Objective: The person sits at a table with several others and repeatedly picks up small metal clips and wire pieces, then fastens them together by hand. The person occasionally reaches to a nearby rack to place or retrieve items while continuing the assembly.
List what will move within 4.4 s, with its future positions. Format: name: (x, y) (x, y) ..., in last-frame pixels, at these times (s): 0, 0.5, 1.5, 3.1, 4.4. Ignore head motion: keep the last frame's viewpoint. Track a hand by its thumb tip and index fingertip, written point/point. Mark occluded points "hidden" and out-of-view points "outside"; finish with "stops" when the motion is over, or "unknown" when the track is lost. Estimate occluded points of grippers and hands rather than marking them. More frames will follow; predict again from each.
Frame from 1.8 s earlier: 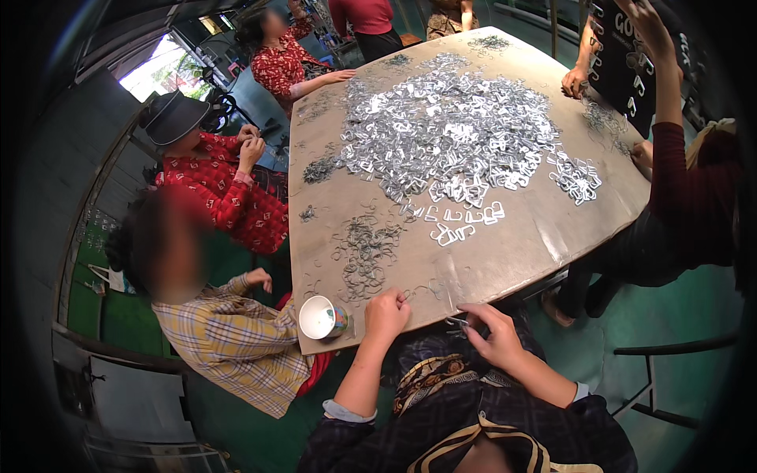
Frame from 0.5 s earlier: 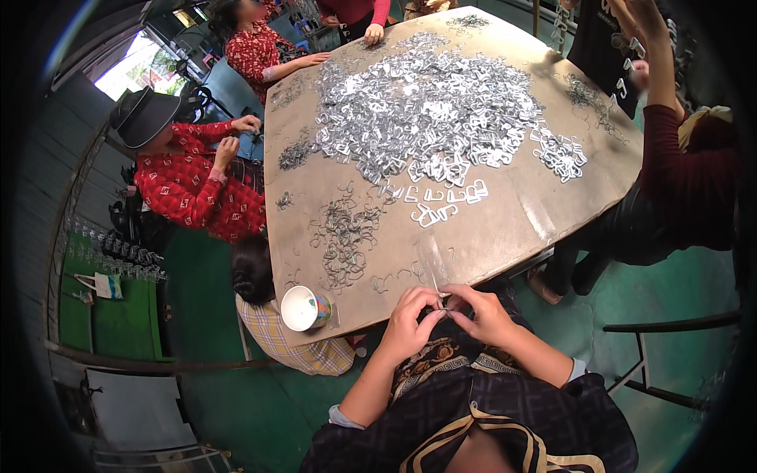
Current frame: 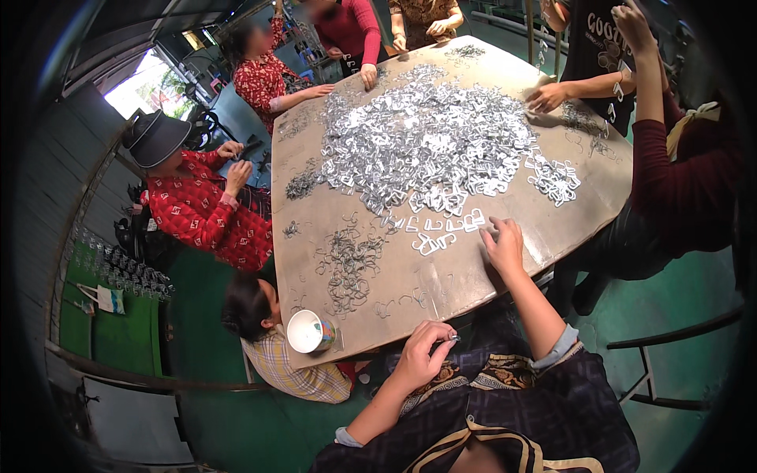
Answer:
flat silver metal hook: (473, 220) (473, 220) (470, 223) (434, 330) (439, 327)
left hand: (450, 343)/(447, 339) (453, 342)/(450, 340) (458, 347)/(454, 343) (446, 340)/(441, 333) (433, 335)/(430, 332)
right hand: (481, 234)/(489, 222) (472, 226)/(482, 214) (475, 223)/(479, 216) (453, 326)/(447, 317) (454, 331)/(451, 311)

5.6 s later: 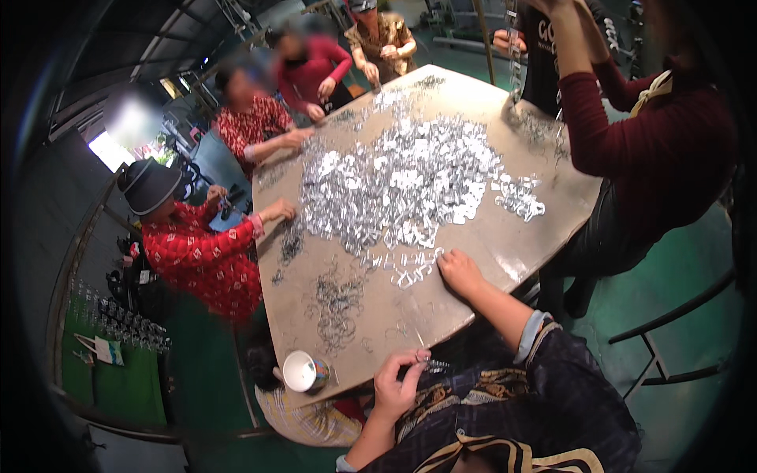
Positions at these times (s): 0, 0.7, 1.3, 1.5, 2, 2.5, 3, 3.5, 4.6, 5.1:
long chain of linked metal hooks: (433, 364) (413, 353) (422, 353) (423, 353) (425, 350) (421, 348) (422, 349) (423, 345) (661, 310) hidden
flat silver metal hook: (436, 254) (426, 298) (411, 346) (413, 348) (417, 344) (415, 343) (418, 342) (415, 340) hidden hidden
thin wire ring: hidden hidden hidden hidden hidden (383, 337) (417, 339) (424, 323) hidden hidden
left hand: (418, 363)/(416, 362) (411, 359)/(407, 357) (427, 361)/(421, 357) (431, 362)/(425, 358) (348, 338)/(347, 335) (379, 346)/(379, 344) (417, 356)/(415, 351) (388, 329)/(384, 323) (376, 335)/(373, 335) (370, 329)/(369, 327)
right hand: (446, 268)/(446, 268) (439, 299)/(430, 291) (430, 349)/(419, 336) (432, 349)/(424, 339) (439, 345)/(433, 333) (433, 346)/(426, 331) (434, 352)/(422, 338) (431, 344)/(430, 334) unknown

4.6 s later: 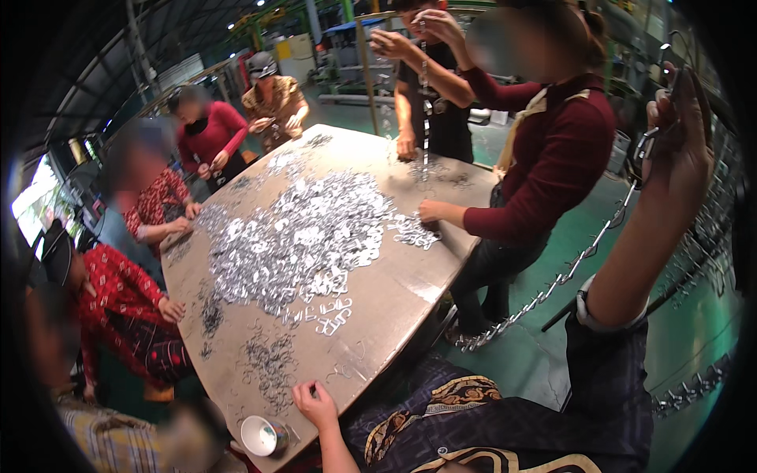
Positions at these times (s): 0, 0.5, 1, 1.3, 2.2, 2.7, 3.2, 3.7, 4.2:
long chain of linked metal hooks: (570, 272) (657, 263) (710, 301) (726, 322) hidden hidden hidden hidden hidden
left hand: (318, 385)/(314, 386) (310, 381)/(308, 380) (314, 380)/(309, 376) (314, 380)/(308, 377) (315, 377)/(305, 372) (319, 380)/(307, 374) (316, 383)/(302, 375) (307, 376)/(290, 368) (259, 308)/(259, 295)

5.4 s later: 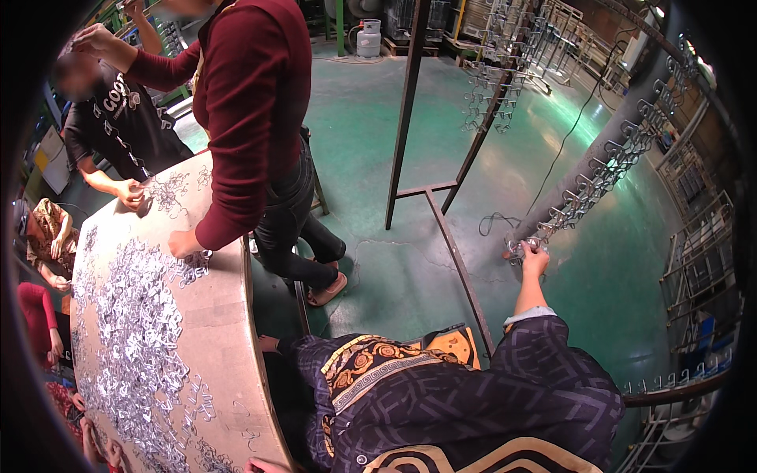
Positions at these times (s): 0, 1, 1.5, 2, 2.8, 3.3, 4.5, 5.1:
small metal hook with wire: (529, 246) (537, 261) (516, 254) (405, 251) (282, 401) (291, 412) (298, 420) (288, 427)
flat silver metal hook: hidden hidden hidden hidden (192, 386) (192, 386) (194, 398) (268, 436)
left hand: (253, 455)/(245, 461) (254, 456)/(249, 459) (252, 462)/(254, 463) (259, 459)/(259, 460) (285, 412)/(272, 414) (290, 418)/(285, 420) (302, 424)/(298, 425) (293, 428)/(287, 432)
right hand: (522, 241)/(528, 246) (533, 259)/(542, 265) (511, 251)/(519, 255) (401, 247)/(407, 246) (288, 406)/(283, 399) (299, 415)/(288, 411) (209, 398)/(209, 399) (283, 421)/(280, 419)

